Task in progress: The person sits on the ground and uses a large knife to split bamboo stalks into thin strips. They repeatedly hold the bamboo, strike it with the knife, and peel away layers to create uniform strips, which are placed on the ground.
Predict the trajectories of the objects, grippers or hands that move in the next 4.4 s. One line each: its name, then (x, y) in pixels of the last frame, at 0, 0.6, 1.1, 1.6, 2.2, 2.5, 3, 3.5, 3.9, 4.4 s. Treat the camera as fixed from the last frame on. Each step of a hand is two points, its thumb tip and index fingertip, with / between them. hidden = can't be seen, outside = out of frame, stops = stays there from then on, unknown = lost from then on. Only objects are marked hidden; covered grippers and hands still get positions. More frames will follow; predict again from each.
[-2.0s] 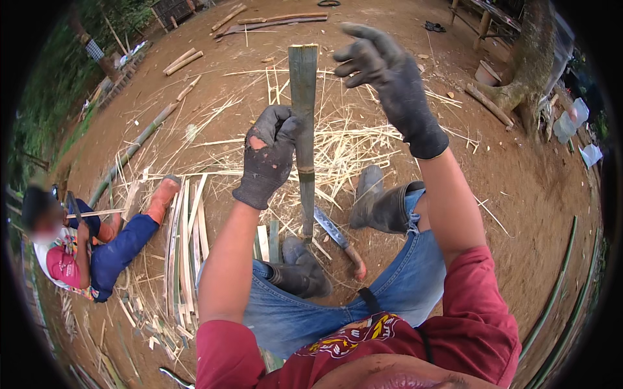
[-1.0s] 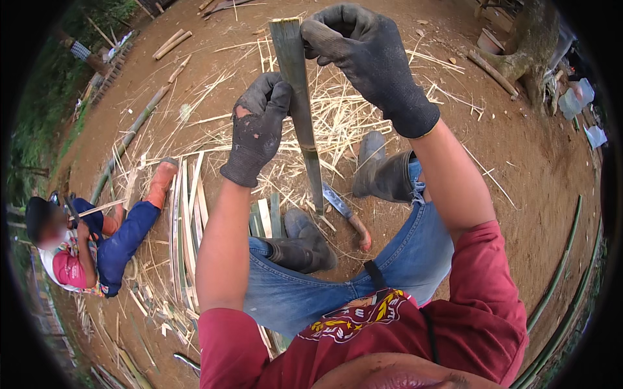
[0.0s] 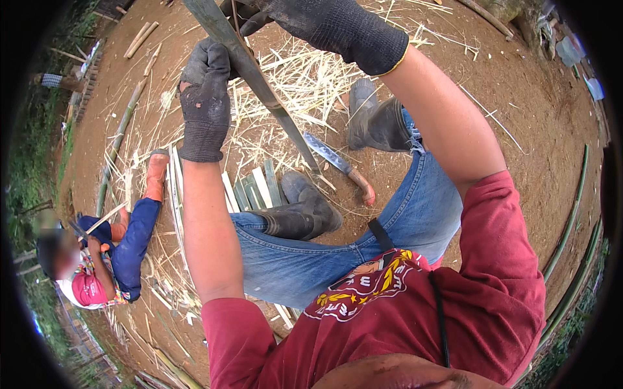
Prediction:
wide green bamboo slat: (265, 92) (260, 87) (261, 87) (244, 100) (252, 94) (256, 87) (275, 76) (316, 11) outside (276, 57)
thin pale bamboo sliver: (240, 39) (236, 29) (239, 23) (218, 34) (195, 47) (207, 48) (213, 63) (204, 124) hidden hidden
left hand: (219, 48)/(231, 44) (225, 43)/(241, 45) (226, 44)/(238, 47) (213, 53)/(238, 35) (178, 40)/(168, 36) (173, 40)/(173, 37) (163, 71)/(170, 67) (157, 156)/(155, 155) (221, 31)/(188, 21) (241, 12)/(234, 6)
right hand: outside outside/(229, 1) outside (213, 7)/(204, 13) (202, 27)/(231, 21) (210, 14)/(236, 6) outside unknown

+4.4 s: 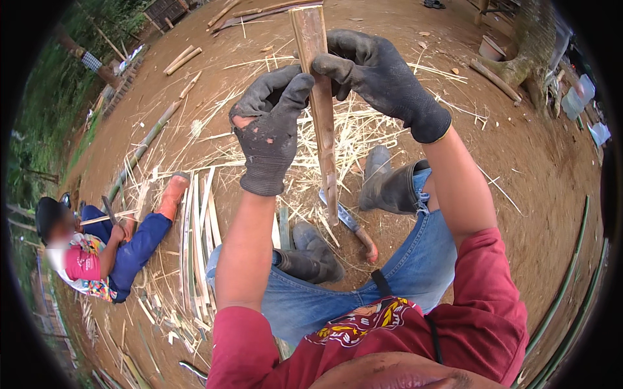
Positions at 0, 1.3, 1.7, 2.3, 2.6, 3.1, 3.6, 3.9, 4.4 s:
wide green bamboo slat: (323, 122) (283, 107) (238, 101) (147, 173) (187, 267) (219, 265) (240, 237) (239, 231) (245, 202)
machete with orange-brown handle: (351, 225) (351, 225) (343, 217) (355, 172) (515, 211) (473, 223) hidden hidden hidden
left hand: (305, 80)/(298, 72) (309, 90)/(297, 95) (250, 84)/(249, 90) (136, 97)/(154, 114) (147, 187)/(179, 179) (191, 165)/(219, 157) (230, 170)/(246, 170) (228, 165)/(243, 168) (245, 158)/(257, 161)
right hand: (317, 67)/(312, 55) (345, 170)/(356, 169) (350, 223)/(353, 220) (324, 161)/(321, 163) (424, 96)/(418, 98) (469, 232)/(472, 229) (429, 257)/(429, 254) (428, 251)/(429, 248) (433, 251)/(434, 247)

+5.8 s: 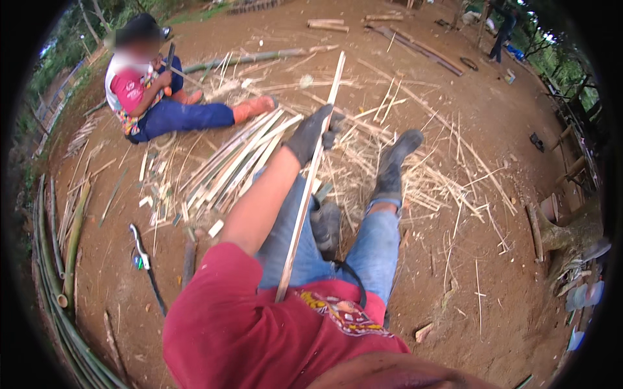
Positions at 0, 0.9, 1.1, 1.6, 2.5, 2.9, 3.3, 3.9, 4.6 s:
wide green bamboo slat: (312, 170) (357, 197) (357, 216) (354, 226) (372, 256) (380, 257) (378, 258) stops
machete with orange-brown handle: hidden (381, 297) (380, 297) (383, 303) (378, 261) (371, 255) (371, 254) (426, 280) (370, 268)
left hand: (331, 106)/(343, 120) (384, 172)/(386, 184) (381, 177)/(382, 187) (370, 219)/(369, 228) (373, 263)/(362, 267) (379, 264)/(371, 269) (376, 265)/(368, 271) (372, 268)/(366, 273) (367, 273)/(365, 270)
right hand: (372, 314)/(376, 313) (378, 280)/(380, 284) (378, 262)/(380, 265) (373, 314)/(375, 319) (381, 277)/(390, 268) (376, 272)/(385, 264) (376, 269)/(387, 263) (429, 285)/(431, 288) (376, 286)/(382, 283)

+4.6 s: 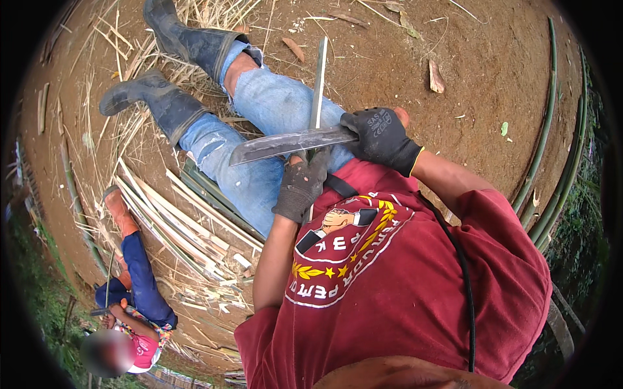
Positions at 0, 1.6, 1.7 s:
left hand: (326, 154)/(320, 149) (315, 145)/(320, 149) (314, 144)/(319, 149)

